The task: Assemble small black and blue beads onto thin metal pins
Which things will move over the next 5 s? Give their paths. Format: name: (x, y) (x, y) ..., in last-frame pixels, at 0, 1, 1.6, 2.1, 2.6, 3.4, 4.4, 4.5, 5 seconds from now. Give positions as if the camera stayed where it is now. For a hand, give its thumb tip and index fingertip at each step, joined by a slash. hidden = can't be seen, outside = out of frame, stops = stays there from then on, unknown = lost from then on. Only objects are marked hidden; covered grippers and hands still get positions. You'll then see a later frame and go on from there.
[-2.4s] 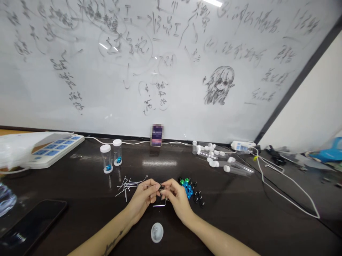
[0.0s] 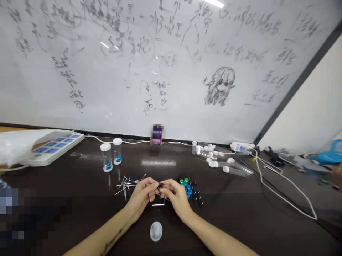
right hand: (161, 189)/(160, 186) (161, 189)/(161, 186) (164, 185)/(160, 184) (163, 185)/(161, 190) (163, 189)/(160, 186) (162, 188)/(161, 182) (164, 184)/(162, 194) (164, 184)/(163, 193) (161, 190)/(160, 187)

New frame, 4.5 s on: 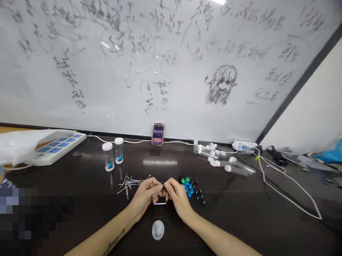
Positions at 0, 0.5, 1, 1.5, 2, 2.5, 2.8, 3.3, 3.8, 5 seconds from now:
right hand: (165, 184)/(165, 193) (163, 189)/(162, 187) (162, 189)/(162, 187) (164, 187)/(165, 191) (164, 186)/(165, 192) (163, 187)/(163, 190) (163, 187)/(162, 184) (164, 187)/(163, 187) stops

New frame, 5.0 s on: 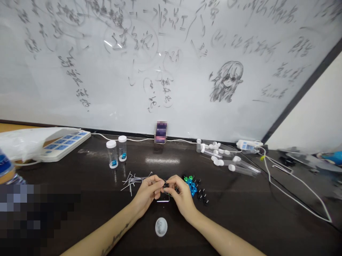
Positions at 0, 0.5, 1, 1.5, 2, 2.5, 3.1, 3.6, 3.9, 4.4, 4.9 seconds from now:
left hand: (164, 181)/(162, 186) (164, 182)/(162, 187) (164, 181)/(162, 187) (164, 181)/(161, 186) (163, 179)/(162, 184) (163, 179)/(165, 178) (162, 177)/(167, 179) (163, 179)/(166, 182) (162, 178)/(165, 180) stops
right hand: (165, 187)/(167, 186) (166, 187)/(167, 187) (165, 187)/(167, 186) (164, 187)/(165, 183) (166, 186)/(166, 181) (167, 185)/(168, 182) (168, 184)/(168, 181) (169, 181)/(170, 186) (171, 180)/(167, 181) (171, 179)/(169, 187) (173, 178)/(168, 180)

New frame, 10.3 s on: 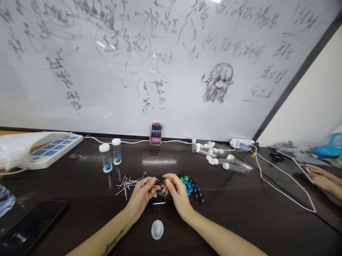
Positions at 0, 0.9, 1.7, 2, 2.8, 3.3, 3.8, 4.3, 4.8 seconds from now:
right hand: (168, 180)/(163, 178) (163, 187)/(162, 186) (162, 188)/(162, 184) (163, 184)/(164, 190) (162, 185)/(161, 184) (162, 187)/(162, 183) (163, 184)/(162, 187) (164, 183)/(163, 188) (163, 187)/(161, 184)

